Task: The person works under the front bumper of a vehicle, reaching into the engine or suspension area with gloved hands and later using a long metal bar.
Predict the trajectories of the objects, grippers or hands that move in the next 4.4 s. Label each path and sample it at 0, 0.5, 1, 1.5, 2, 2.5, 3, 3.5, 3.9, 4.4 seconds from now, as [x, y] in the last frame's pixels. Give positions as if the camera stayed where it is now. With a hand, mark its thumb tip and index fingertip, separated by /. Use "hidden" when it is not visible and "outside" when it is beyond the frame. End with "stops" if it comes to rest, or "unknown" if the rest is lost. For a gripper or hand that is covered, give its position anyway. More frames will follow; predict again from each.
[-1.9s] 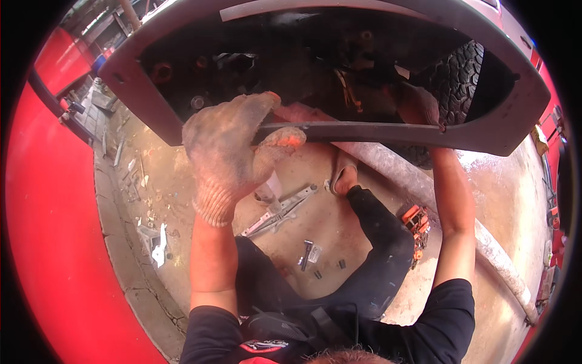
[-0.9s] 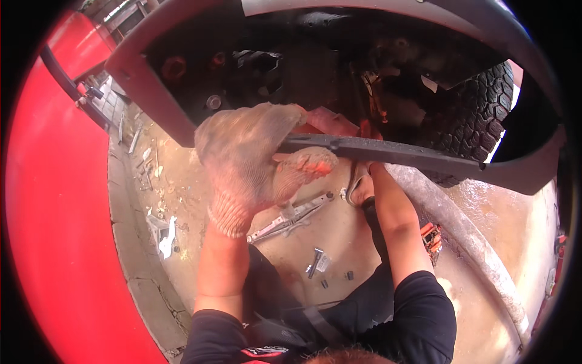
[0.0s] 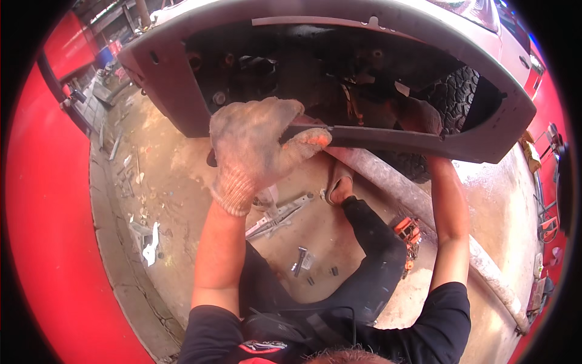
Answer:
long dark metal wrench: [377, 93] [377, 92] [377, 88] [377, 96] [376, 105] [347, 111] [377, 108] [383, 98] [381, 91] [378, 98]
left hand: [327, 139]/[296, 111] [324, 143]/[298, 109] [320, 146]/[297, 111] [323, 142]/[299, 111] [313, 140]/[284, 113] [319, 143]/[286, 118] [310, 136]/[294, 114] [315, 137]/[294, 113] [323, 140]/[295, 119] [316, 140]/[293, 116]
right hand: [389, 100]/[408, 106] [384, 95]/[405, 98] [385, 91]/[403, 93] [391, 107]/[395, 106] [386, 119]/[388, 121] [332, 136]/[335, 133] [380, 131]/[383, 125] [401, 102]/[409, 97] [399, 92]/[413, 93] [399, 107]/[404, 110]

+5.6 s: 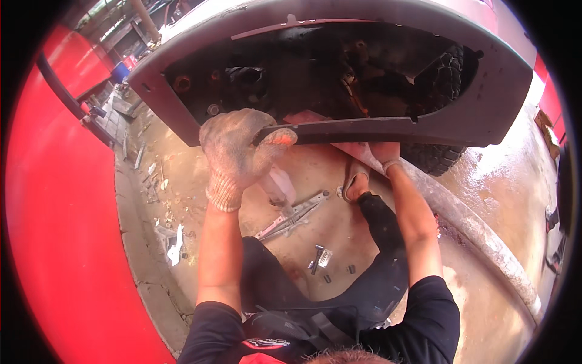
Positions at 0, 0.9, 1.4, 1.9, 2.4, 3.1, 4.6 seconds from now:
long dark metal wrench: [364, 105] [387, 88] [377, 83] [379, 85] [383, 85] [381, 90] [367, 98]
left hand: [288, 132]/[269, 123] [300, 141]/[280, 121] [309, 143]/[280, 126] [306, 142]/[277, 119] [302, 142]/[272, 119] [292, 140]/[261, 123] [291, 132]/[275, 123]
right hand: [368, 130]/[373, 119] [407, 96]/[417, 93] [394, 86]/[414, 80] [399, 94]/[410, 91] [407, 88]/[418, 86] [401, 105]/[412, 106] [379, 130]/[383, 129]

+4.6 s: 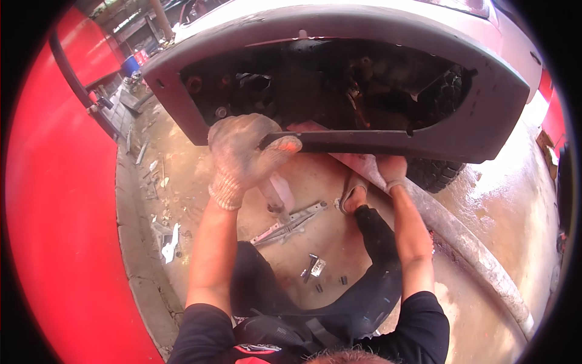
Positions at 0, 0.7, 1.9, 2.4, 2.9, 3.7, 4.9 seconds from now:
long dark metal wrench: [368, 114] [384, 115] [383, 105] [383, 108] [384, 114] [356, 128] [383, 113]
left hand: [292, 142]/[277, 132] [311, 148]/[280, 135] [313, 150]/[283, 136] [301, 150]/[277, 132] [291, 147]/[270, 129] [286, 143]/[259, 130] [313, 149]/[280, 134]
right hand: [378, 146]/[382, 145] [401, 144]/[407, 136] [408, 113]/[420, 112] [406, 122]/[413, 119] [407, 133]/[407, 130] [355, 160]/[359, 153] [399, 137]/[398, 127]

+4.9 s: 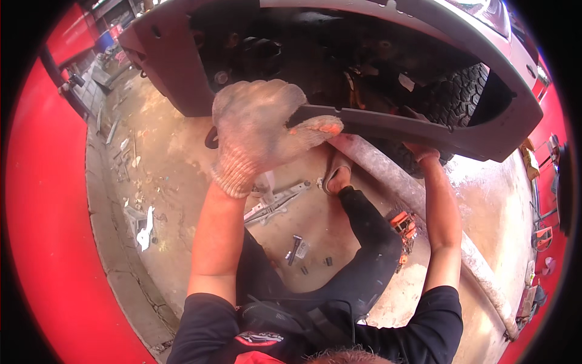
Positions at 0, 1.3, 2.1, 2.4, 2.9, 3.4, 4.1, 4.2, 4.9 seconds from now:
long dark metal wrench: [382, 96] [358, 101] [377, 98] [387, 88] [391, 81] [386, 82] stops
left hand: [334, 127]/[296, 106] [319, 129]/[278, 105] [335, 126]/[297, 108] [335, 125]/[297, 108] [341, 129]/[301, 109] [336, 128]/[298, 107] stops
right hand: [397, 121]/[396, 111] [365, 123]/[369, 127] [393, 123]/[395, 115] [410, 101]/[413, 93] [409, 83]/[419, 75] [406, 91]/[415, 85] [398, 89]/[409, 86] [400, 89]/[413, 85] [401, 90]/[408, 89]

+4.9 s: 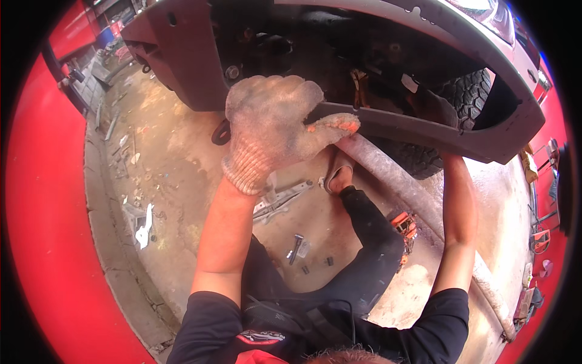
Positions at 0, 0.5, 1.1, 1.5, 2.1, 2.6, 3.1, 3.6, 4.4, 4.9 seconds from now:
long dark metal wrench: [389, 84] [387, 84] [392, 86] [393, 87] [401, 94] [388, 110] [353, 105] [348, 91] [361, 92] [372, 93]
left hand: [346, 126]/[310, 106] [343, 127]/[304, 107] [340, 129]/[310, 106] [332, 127]/[307, 99] [345, 129]/[320, 99] [344, 135]/[303, 98] [325, 123]/[290, 98] [301, 112]/[292, 97] [333, 106]/[312, 94] [330, 115]/[311, 100]
right hand: [406, 93]/[412, 91] [405, 88]/[415, 87] [410, 99]/[418, 100] [411, 102]/[416, 100] [435, 108]/[433, 111] [389, 132]/[392, 130] [358, 138]/[360, 130] [334, 128]/[336, 123] [355, 121]/[352, 130] [380, 127]/[385, 117]

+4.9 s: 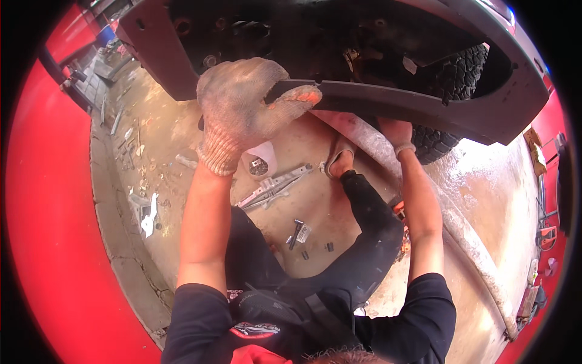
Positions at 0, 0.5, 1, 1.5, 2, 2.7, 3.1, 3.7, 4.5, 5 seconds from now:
long dark metal wrench: [368, 75] [392, 75] [388, 71] [389, 73] [386, 73] [366, 83] [367, 76] [359, 73] [349, 68] [376, 77]
left hand: [305, 94]/[284, 81] [309, 96]/[285, 81] [308, 97]/[286, 82] [310, 96]/[285, 81] [309, 100]/[286, 81] [306, 104]/[282, 83] [292, 90]/[275, 81] [271, 81]/[245, 77] [295, 84]/[271, 83] [309, 92]/[280, 84]
right hand: [377, 109]/[383, 99] [415, 104]/[422, 91] [410, 85]/[413, 77] [413, 89]/[418, 86] [416, 87]/[419, 89] [378, 111]/[386, 105] [371, 110]/[373, 96] [348, 108]/[351, 104] [346, 110]/[345, 107] [393, 103]/[398, 92]

